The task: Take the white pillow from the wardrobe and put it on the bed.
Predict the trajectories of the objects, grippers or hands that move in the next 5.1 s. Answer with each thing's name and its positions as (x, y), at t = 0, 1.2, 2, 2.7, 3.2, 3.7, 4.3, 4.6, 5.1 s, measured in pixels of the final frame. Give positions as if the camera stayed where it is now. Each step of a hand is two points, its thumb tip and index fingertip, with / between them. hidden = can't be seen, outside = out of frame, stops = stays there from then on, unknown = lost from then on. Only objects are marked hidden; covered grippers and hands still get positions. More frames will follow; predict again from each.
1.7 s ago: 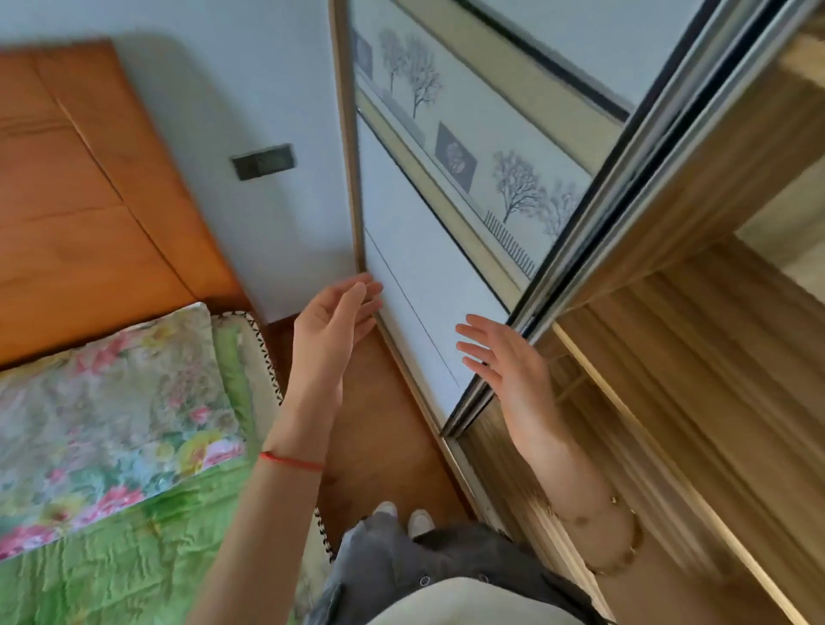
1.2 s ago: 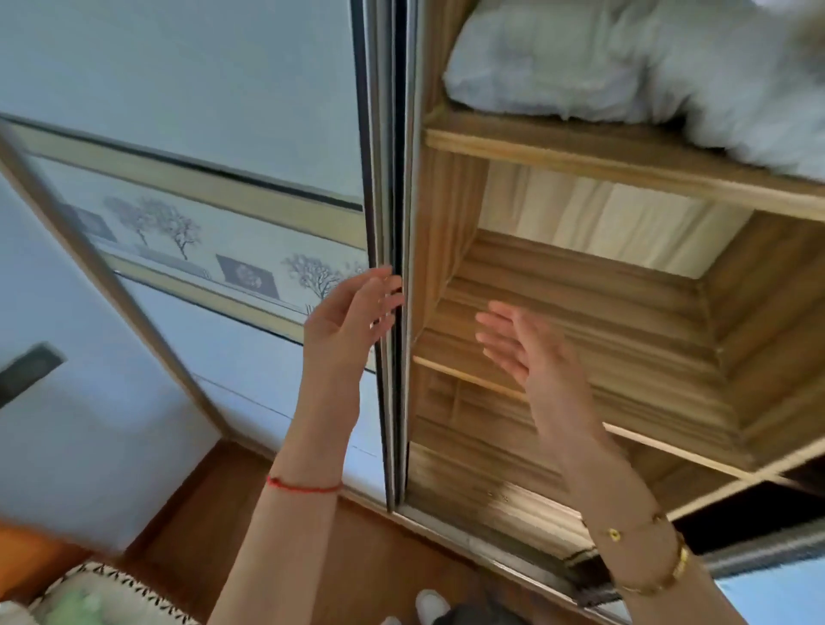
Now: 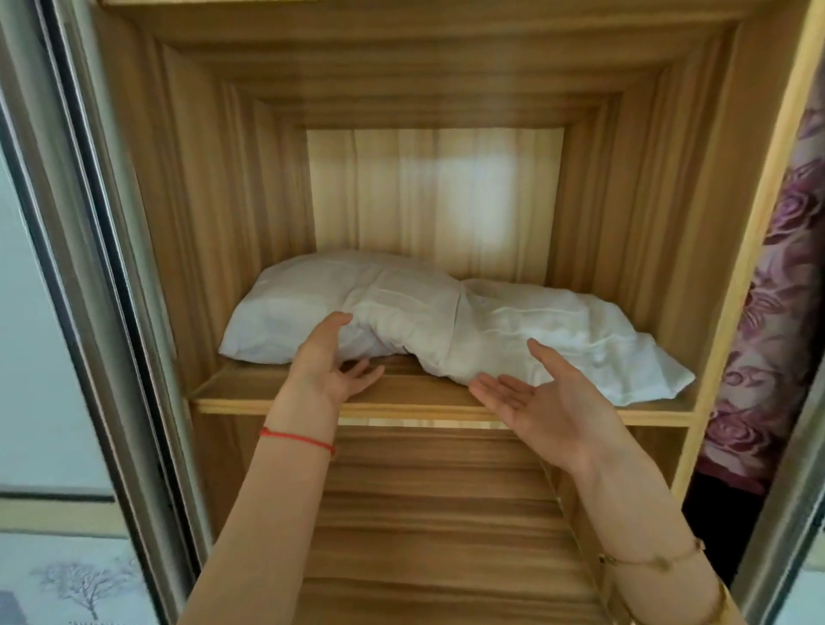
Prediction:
white pillow: (445, 325) (437, 324) (462, 451) outside hidden hidden hidden hidden hidden
left hand: (362, 318)/(348, 330) (365, 304)/(357, 304) (299, 434)/(324, 410) outside outside outside outside outside outside
right hand: (515, 342)/(499, 371) (490, 308)/(487, 325) outside/(559, 621) unknown

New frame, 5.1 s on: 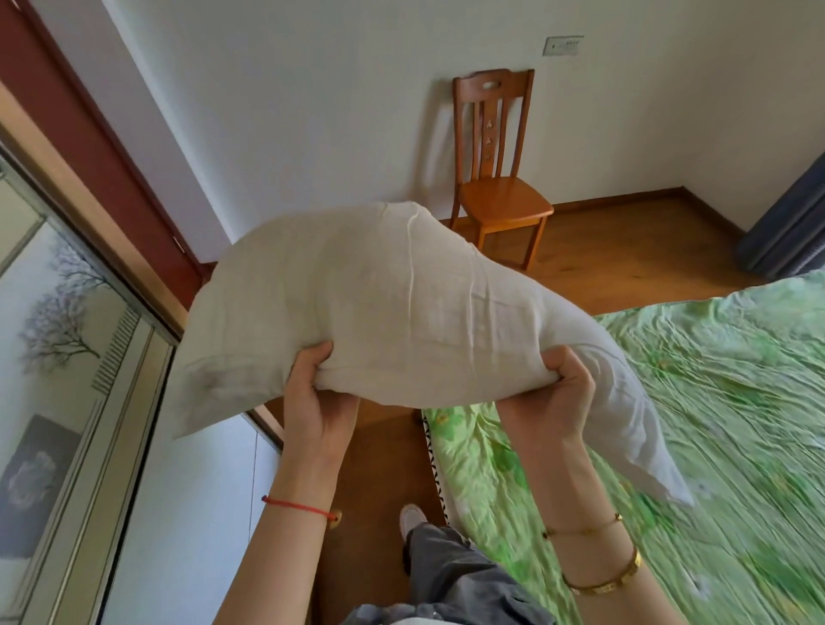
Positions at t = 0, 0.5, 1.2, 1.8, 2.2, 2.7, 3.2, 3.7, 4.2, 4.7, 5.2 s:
white pillow: (425, 314) (392, 204) (347, 128) (395, 99) (475, 70) (574, 72) (675, 67) (789, 70) outside outside outside
left hand: (330, 343)/(327, 311) (324, 230)/(319, 214) (300, 144)/(306, 137) (356, 100)/(365, 101) (442, 74)/(452, 63) (542, 74)/(553, 66) (641, 71)/(654, 59) (750, 71)/(764, 66) outside outside outside
right hand: (532, 358)/(523, 320) (473, 226)/(470, 209) (399, 142)/(397, 126) (431, 116)/(439, 111) (504, 92)/(513, 89) (589, 93)/(603, 88) (681, 85)/(697, 83) (797, 88)/(814, 81) outside outside outside

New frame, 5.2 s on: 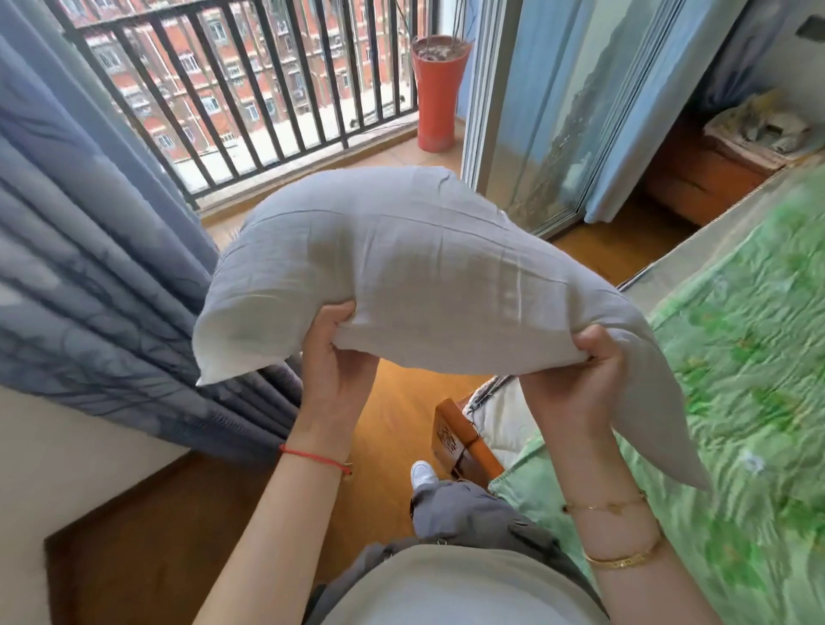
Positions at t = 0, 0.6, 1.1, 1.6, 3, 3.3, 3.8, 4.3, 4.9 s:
white pillow: (445, 278) (467, 124) (528, 95) (690, 54) outside outside outside outside outside
left hand: (364, 306)/(371, 277) (404, 142)/(411, 133) (478, 96)/(493, 93) (631, 61)/(646, 51) outside outside outside outside outside
right hand: (569, 332)/(549, 286) (537, 151)/(533, 139) (567, 119)/(581, 118) (735, 79)/(747, 74) outside outside outside outside outside

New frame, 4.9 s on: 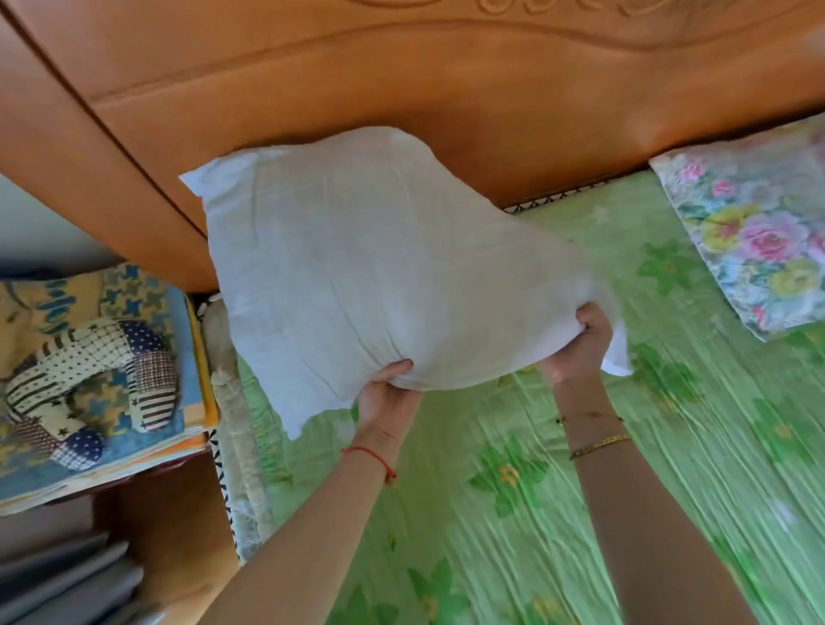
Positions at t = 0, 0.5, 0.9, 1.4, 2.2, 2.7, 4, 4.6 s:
white pillow: (400, 268) (441, 342) (437, 346) (435, 341) (467, 300) (461, 301) (458, 312) (450, 310)
left hand: (420, 367)/(406, 319) (420, 414)/(407, 389) (426, 431)/(439, 446) (417, 315)/(411, 293) (436, 230)/(427, 226) (412, 320)/(400, 294) (324, 324)/(288, 326) (298, 330)/(292, 334)
right hand: (565, 315)/(557, 278) (523, 383)/(509, 362) (554, 382)/(599, 409) (530, 291)/(539, 276) (587, 223)/(612, 211) (552, 299)/(572, 271) (517, 334)/(537, 333) (497, 360)/(495, 369)

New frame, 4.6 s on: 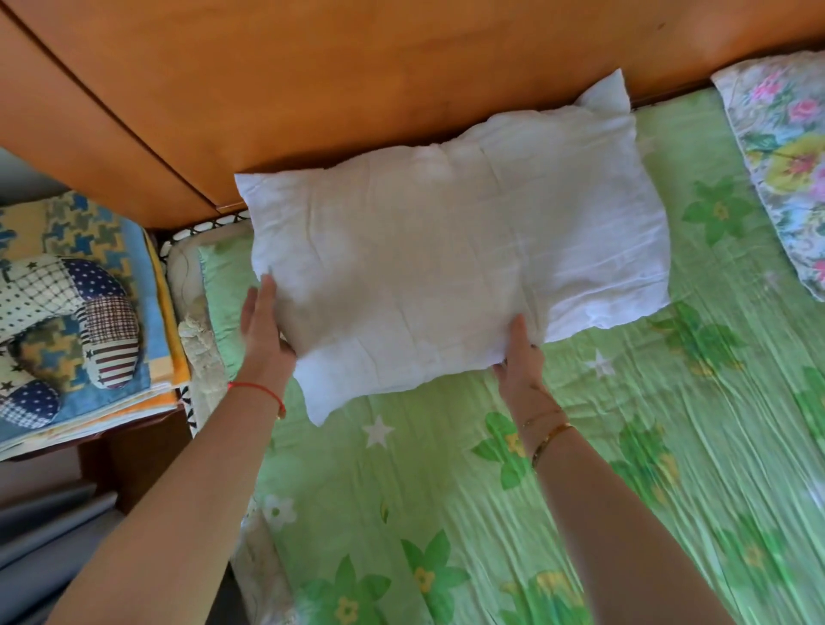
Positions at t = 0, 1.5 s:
left hand: (272, 273)/(268, 279) (376, 370)/(377, 374)
right hand: (511, 315)/(507, 326) (575, 337)/(575, 343)

